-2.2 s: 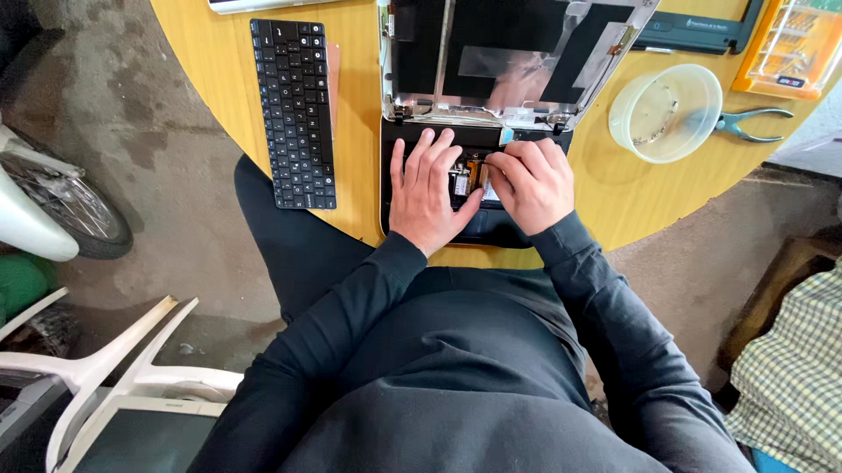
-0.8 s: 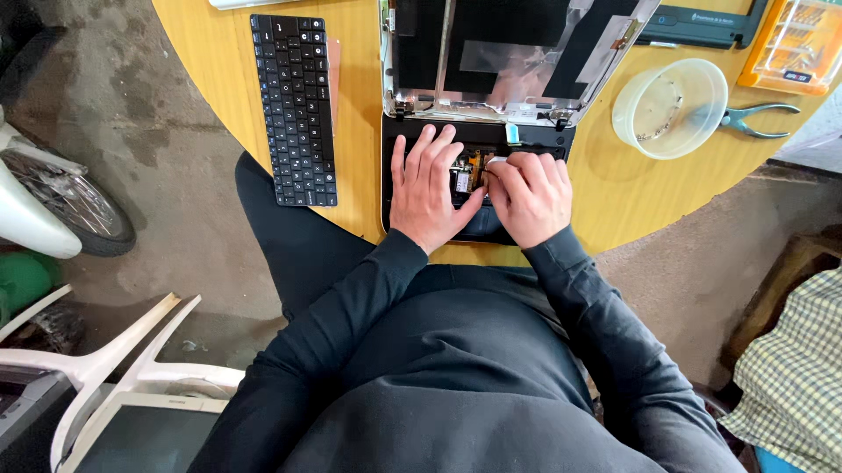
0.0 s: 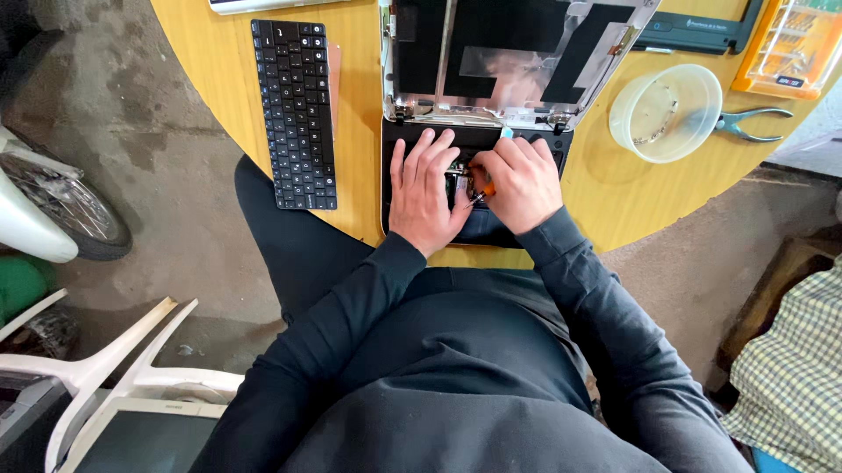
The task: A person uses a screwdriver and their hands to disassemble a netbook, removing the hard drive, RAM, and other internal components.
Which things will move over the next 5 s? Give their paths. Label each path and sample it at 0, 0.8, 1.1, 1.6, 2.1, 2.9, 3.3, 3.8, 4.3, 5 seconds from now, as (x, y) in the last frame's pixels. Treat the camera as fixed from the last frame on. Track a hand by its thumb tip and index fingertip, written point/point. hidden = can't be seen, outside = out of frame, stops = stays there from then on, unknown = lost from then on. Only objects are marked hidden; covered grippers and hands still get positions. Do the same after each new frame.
orange-red screwdriver: (484, 192) (554, 213) (560, 201) (595, 210) (577, 213) (507, 219) (491, 227) (549, 211) (523, 208) (518, 199)
hard drive with white label: hidden (517, 183) (516, 185) (533, 189) (507, 223) (322, 145) (293, 60) (285, 55) stops
left hand: (460, 192)/(457, 150) (463, 185)/(462, 156) (462, 185)/(461, 157) (466, 188)/(462, 160) (510, 263)/(503, 186) (338, 169)/(301, 109) (296, 93)/(292, 21) (337, 147)/(338, 85) (455, 208)/(452, 188) (469, 197)/(465, 184)
right hand: (482, 169)/(480, 163) (533, 192)/(560, 198) (552, 181)/(560, 196) (578, 185)/(574, 204) (555, 195)/(553, 213) (471, 209)/(465, 223) (496, 196)/(471, 211) (542, 207)/(538, 201) (524, 222)/(532, 201) (521, 202)/(517, 189)

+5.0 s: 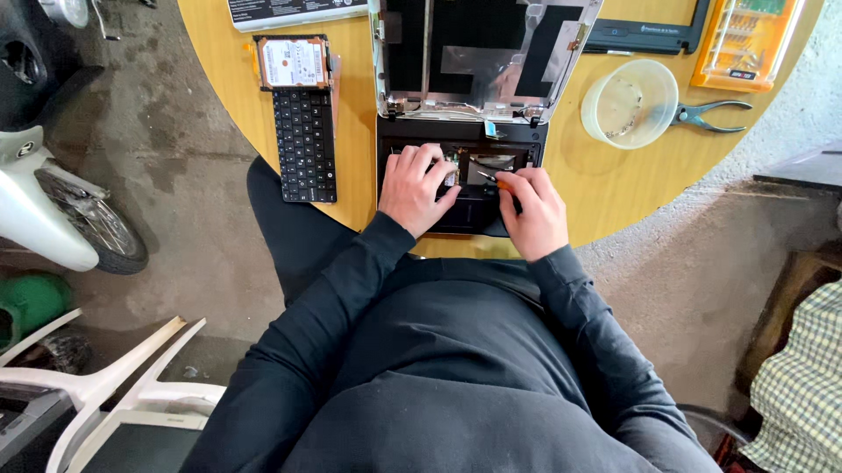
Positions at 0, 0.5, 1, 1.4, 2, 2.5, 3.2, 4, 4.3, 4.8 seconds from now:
orange-red screwdriver: (500, 184) (498, 179) (471, 175) (470, 170) (466, 166) (464, 166) (475, 166) (466, 182) (464, 181) (458, 180)
left hand: (456, 184)/(450, 171) (457, 187)/(445, 169) (450, 194)/(440, 158) (448, 193)/(439, 158) (448, 190)/(439, 165) stops
right hand: (504, 188)/(498, 174) (497, 183)/(492, 163) (453, 179)/(464, 176) (453, 176)/(461, 174) (453, 173)/(463, 174) (451, 175)/(463, 174) (463, 179)/(463, 176) (457, 185)/(459, 178) (456, 179)/(461, 174) (454, 179)/(456, 176)

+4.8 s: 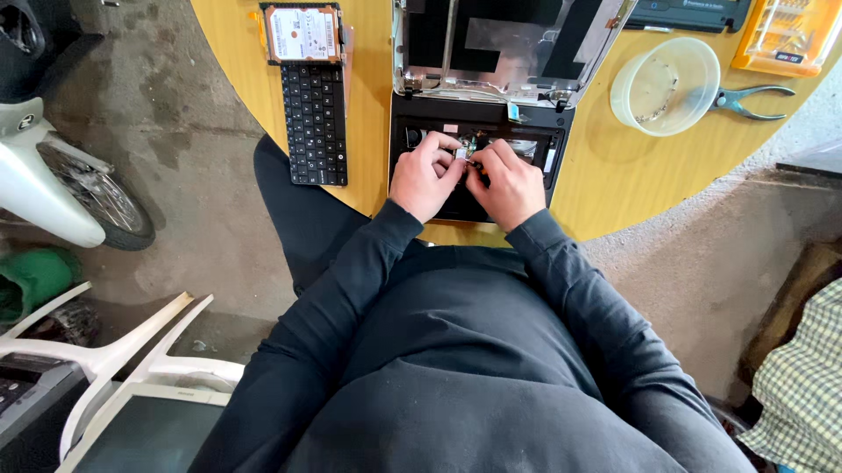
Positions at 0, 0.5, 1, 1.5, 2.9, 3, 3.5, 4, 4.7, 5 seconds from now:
orange-red screwdriver: (476, 166) (476, 162) (477, 169) (475, 162) (472, 163) (472, 162) (469, 163) (495, 169) (476, 177) (449, 164)
small wireless card: (460, 154) (459, 154) (459, 153) (460, 154) (457, 156) (455, 155) (452, 155) (446, 157) (429, 180) (399, 171)
left hand: (458, 163)/(457, 150) (458, 159)/(454, 149) (459, 161)/(457, 149) (461, 162)/(458, 150) (454, 162)/(454, 150) (454, 162)/(454, 151) (453, 165)/(456, 156) (446, 161)/(445, 147) (440, 184)/(432, 161) (418, 177)/(404, 157)
right hand: (472, 164)/(475, 162) (473, 161)/(475, 158) (475, 167)/(475, 163) (475, 164)/(476, 162) (469, 159)/(471, 154) (468, 160)/(470, 154) (464, 163)/(471, 156) (474, 167)/(474, 157) (450, 176)/(454, 176) (422, 167)/(428, 169)

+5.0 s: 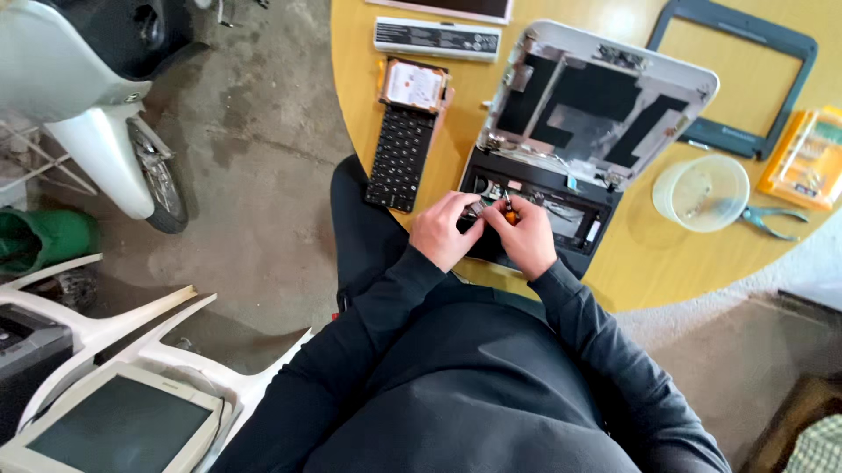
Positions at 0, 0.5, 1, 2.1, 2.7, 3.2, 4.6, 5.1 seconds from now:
orange-red screwdriver: (510, 214) (511, 230) (511, 234) (558, 253) (553, 254) (552, 250) (571, 221) (569, 222)
small wireless card: (476, 208) (428, 101) (430, 97) (431, 79) stops
left hand: (485, 218)/(479, 198) (433, 111)/(427, 89) (424, 111)/(432, 96) (533, 208)/(535, 200) (507, 217)/(506, 217) (521, 246)/(530, 227) (532, 229)/(536, 208) (535, 229)/(539, 208)
right hand: (487, 211)/(491, 215) (488, 225)/(489, 221) (491, 232)/(491, 226) (555, 260)/(550, 249) (551, 259)/(546, 249) (551, 256)/(550, 241) (548, 209)/(558, 208) (544, 212)/(553, 209)

